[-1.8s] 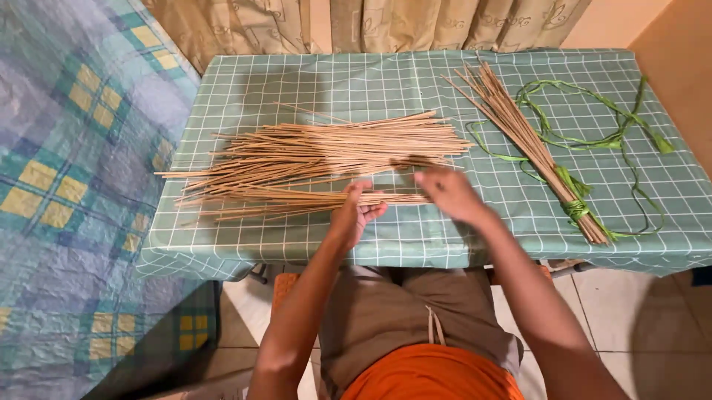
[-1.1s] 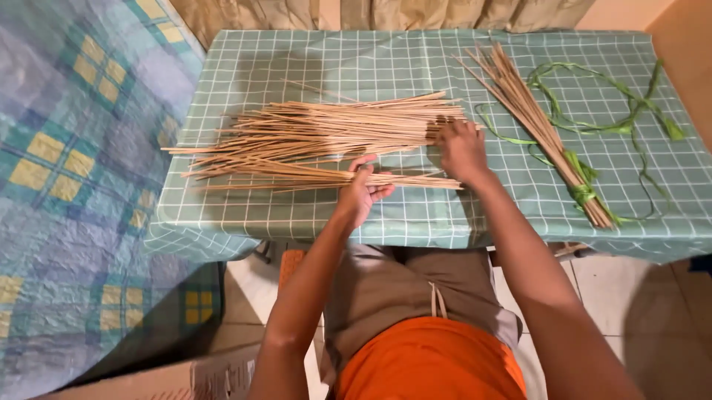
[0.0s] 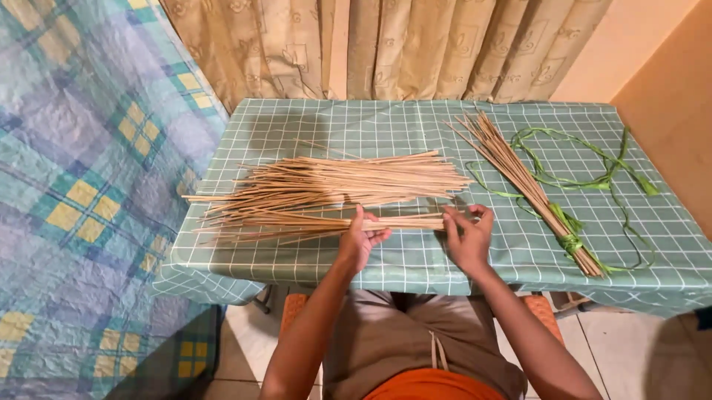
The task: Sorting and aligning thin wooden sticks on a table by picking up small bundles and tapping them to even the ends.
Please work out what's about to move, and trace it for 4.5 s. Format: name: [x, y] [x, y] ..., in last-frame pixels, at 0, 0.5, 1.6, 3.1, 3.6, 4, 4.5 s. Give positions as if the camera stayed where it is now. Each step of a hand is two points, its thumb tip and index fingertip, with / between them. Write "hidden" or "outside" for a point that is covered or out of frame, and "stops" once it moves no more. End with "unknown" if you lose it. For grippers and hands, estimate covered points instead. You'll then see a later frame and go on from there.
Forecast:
left hand: [356, 207]/[374, 220] [362, 207]/[373, 222] [366, 206]/[366, 195] [360, 206]/[371, 219] [360, 207]/[371, 219] [361, 205]/[371, 200] [369, 205]/[374, 195]
right hand: [447, 218]/[446, 209] [450, 220]/[444, 204] [462, 212]/[455, 209] [444, 204]/[431, 191] [432, 194]/[432, 193] [465, 210]/[464, 185] [447, 215]/[444, 218]

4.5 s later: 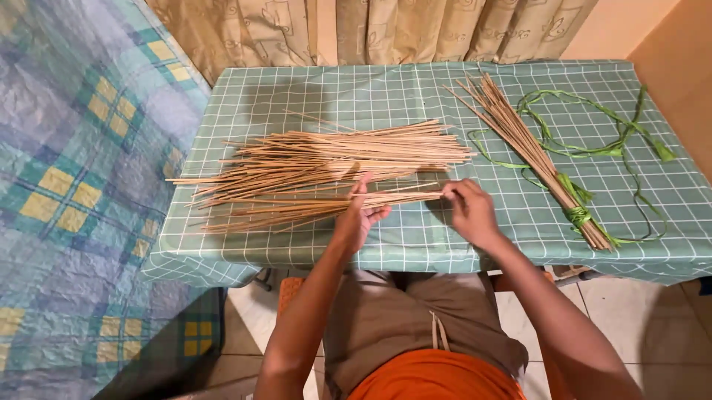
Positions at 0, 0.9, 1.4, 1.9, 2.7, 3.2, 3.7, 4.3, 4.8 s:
small untied bundle of wooden sticks: [325, 206] [324, 208] [324, 203] [324, 208] [337, 208] [350, 205] [341, 199] stops
left hand: [364, 185]/[370, 174] [355, 186]/[368, 195] [355, 183]/[367, 193] [358, 185]/[370, 195] [357, 188]/[366, 177] [372, 181]/[389, 185] [372, 184]/[380, 177] stops
right hand: [448, 193]/[445, 196] [477, 185]/[475, 175] [558, 173]/[557, 161] [523, 164]/[523, 141] [478, 165]/[467, 168] [484, 175]/[462, 169] [462, 161]/[447, 154] [450, 171]/[450, 161] [502, 146]/[496, 147]

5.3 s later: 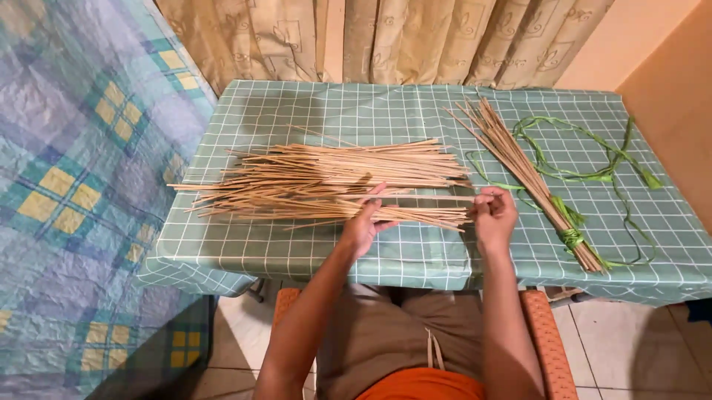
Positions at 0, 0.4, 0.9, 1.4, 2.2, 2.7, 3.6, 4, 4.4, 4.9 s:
small untied bundle of wooden sticks: [336, 209] [342, 209] [349, 215] [344, 219] [337, 213] [334, 213] [321, 221] [324, 219] [323, 216] [323, 204]
left hand: [380, 200]/[383, 185] [371, 194]/[379, 191] [376, 195]/[385, 195] [368, 199]/[382, 193] [368, 201]/[381, 194] [370, 200]/[380, 187] [373, 201]/[378, 209] [376, 196]/[382, 200] [374, 197]/[381, 196] [358, 191]/[367, 189]
right hand: [481, 196]/[483, 191] [468, 192]/[472, 188] [454, 177]/[450, 171] [473, 186]/[454, 187] [449, 180]/[445, 177] [457, 173]/[451, 171] [424, 202]/[431, 196] [431, 196]/[430, 193] [435, 196]/[431, 193] [445, 199]/[444, 183]

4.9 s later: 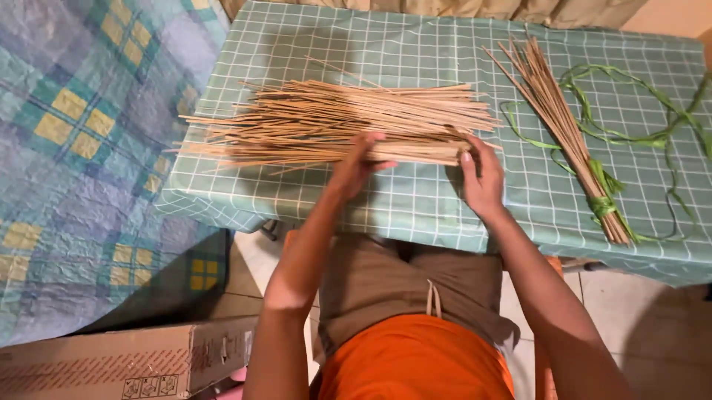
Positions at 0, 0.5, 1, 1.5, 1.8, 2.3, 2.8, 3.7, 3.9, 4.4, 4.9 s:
small untied bundle of wooden sticks: [334, 149] [339, 150] [336, 146] [336, 148] [349, 156] [357, 165] [353, 165] [346, 164] [347, 164] stops
left hand: [372, 138]/[382, 136] [371, 135]/[377, 137] [368, 130]/[382, 138] [372, 133]/[379, 139] [376, 140]/[391, 148] [385, 145]/[403, 154] [389, 153]/[398, 140] [375, 150]/[383, 146] [377, 149]/[385, 146] [382, 149]/[390, 149] [383, 150]/[391, 149]
right hand: [466, 154]/[468, 136] [476, 150]/[471, 136] [472, 147]/[467, 131] [460, 148]/[460, 133] [499, 138]/[469, 127] [508, 136]/[477, 138] [494, 151]/[474, 151] [510, 139]/[507, 128] [483, 157]/[478, 138] [460, 155]/[468, 137] [483, 148]/[484, 145]

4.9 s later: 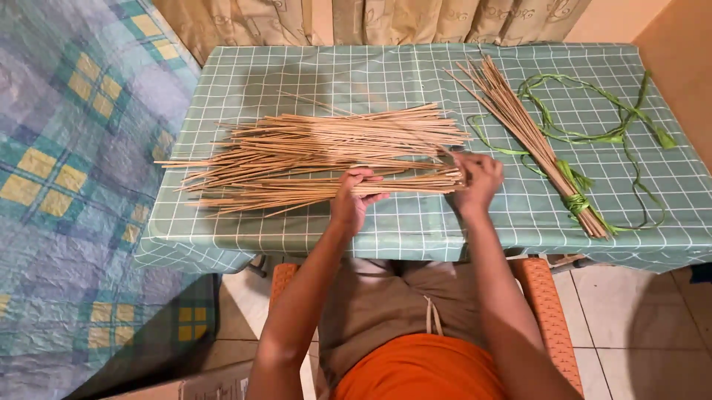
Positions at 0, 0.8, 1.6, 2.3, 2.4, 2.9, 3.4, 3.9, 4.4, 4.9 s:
left hand: [360, 175]/[368, 174] [360, 171]/[366, 163] [355, 167]/[363, 177] [355, 166]/[365, 177] [355, 166]/[366, 177] [365, 169]/[371, 159] [363, 169]/[372, 176] stops
right hand: [456, 163]/[456, 160] [465, 173]/[448, 164] [466, 174]/[491, 142] [468, 174]/[463, 172] [471, 166]/[470, 163] [474, 174]/[474, 168] [472, 178]/[468, 162] [471, 192]/[447, 175] [460, 187]/[455, 177] [454, 188]/[452, 171]

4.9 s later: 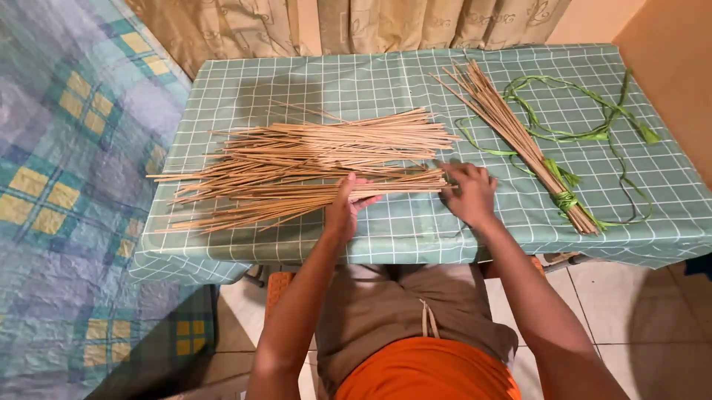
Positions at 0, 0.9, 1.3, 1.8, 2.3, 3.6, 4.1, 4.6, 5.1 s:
few thin wooden sticks: hidden [405, 149] [421, 153] [381, 173] [364, 175] hidden hidden hidden hidden
pair of thin wooden sticks: hidden hidden hidden hidden hidden hidden [387, 142] [406, 119] [425, 112]
left hand: [351, 174]/[361, 182] [349, 175]/[360, 180] [349, 174]/[359, 175] [357, 175]/[360, 163] [363, 178]/[369, 170] [350, 174]/[356, 181] [351, 174]/[358, 182] [357, 176]/[368, 171] [366, 175]/[371, 165]
right hand: [444, 189]/[440, 173] [509, 154]/[511, 154] [532, 153]/[532, 154] [489, 163]/[488, 163] [468, 172]/[466, 171] [456, 193]/[452, 182] [480, 169]/[474, 164] stops

